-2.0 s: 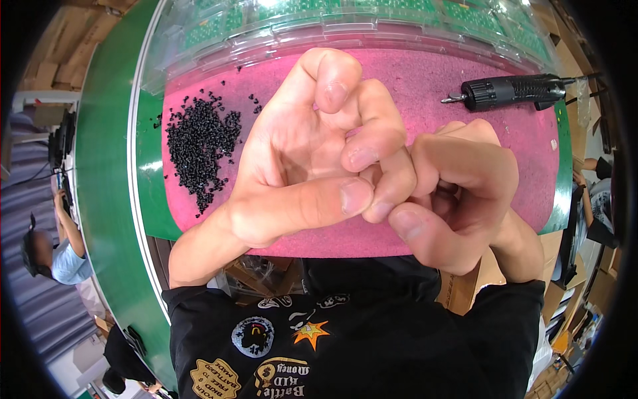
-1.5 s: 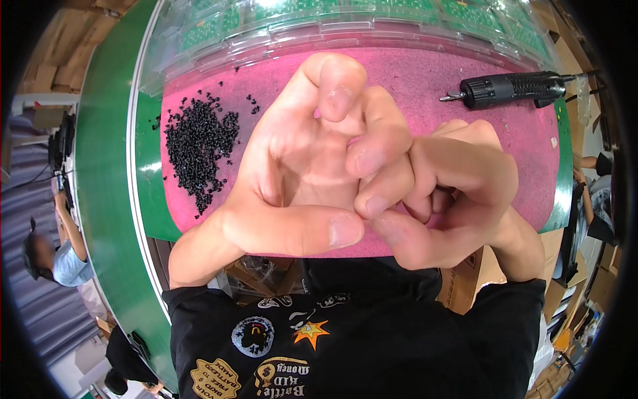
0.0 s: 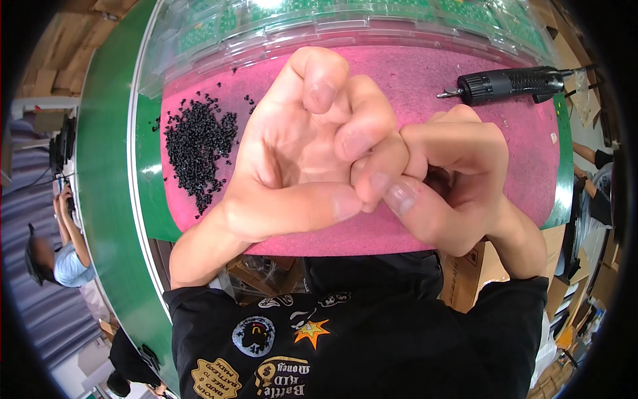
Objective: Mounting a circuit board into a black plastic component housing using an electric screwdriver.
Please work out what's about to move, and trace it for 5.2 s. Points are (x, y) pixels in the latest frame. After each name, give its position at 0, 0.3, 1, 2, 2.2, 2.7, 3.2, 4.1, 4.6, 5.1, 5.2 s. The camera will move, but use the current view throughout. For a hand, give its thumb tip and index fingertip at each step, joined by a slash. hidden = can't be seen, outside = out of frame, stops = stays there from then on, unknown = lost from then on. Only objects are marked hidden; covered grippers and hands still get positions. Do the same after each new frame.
left hand: (360, 226)/(317, 90) (349, 208)/(311, 111) (382, 187)/(365, 122) (380, 156)/(383, 128) (385, 157)/(374, 134) (296, 245)/(317, 219) (324, 62)/(347, 102) (252, 36)/(359, 24) (264, 49)/(349, 26) (268, 59)/(348, 23) (283, 58)/(357, 25)
right hand: (393, 198)/(406, 203) (419, 188)/(425, 196) (481, 109)/(464, 120) (479, 114)/(460, 117) (486, 112)/(467, 116) (491, 74)/(476, 88) (492, 60)/(487, 77) (432, 54)/(423, 22) (403, 54)/(393, 34) (511, 277)/(519, 268) (518, 297)/(525, 293)

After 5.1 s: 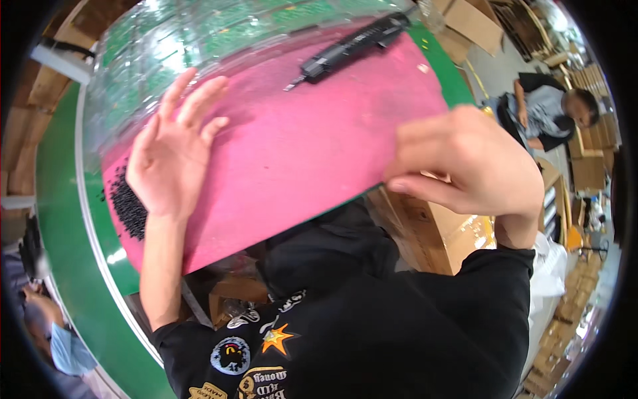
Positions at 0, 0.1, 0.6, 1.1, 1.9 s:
left hand: (151, 112)/(197, 70) (158, 108)/(204, 68) (165, 112)/(209, 70) (171, 114)/(213, 71) (270, 86)/(305, 63)
right hand: (407, 186)/(412, 175) (456, 212)/(463, 204) (468, 215)/(440, 166) (466, 202)/(468, 183) (531, 309)/(536, 311)

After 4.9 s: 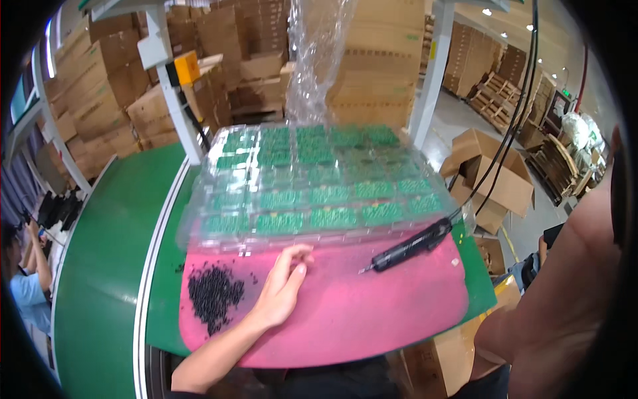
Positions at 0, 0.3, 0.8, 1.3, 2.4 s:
black plastic housing: hidden hidden hidden (502, 359) (518, 312)
left hand: (298, 269)/(304, 252) (299, 274)/(304, 255) (304, 275)/(308, 259) (305, 277)/(307, 263) (286, 253)/(292, 247)
right hand: (517, 344)/(549, 321) (516, 387)/(537, 382) unknown

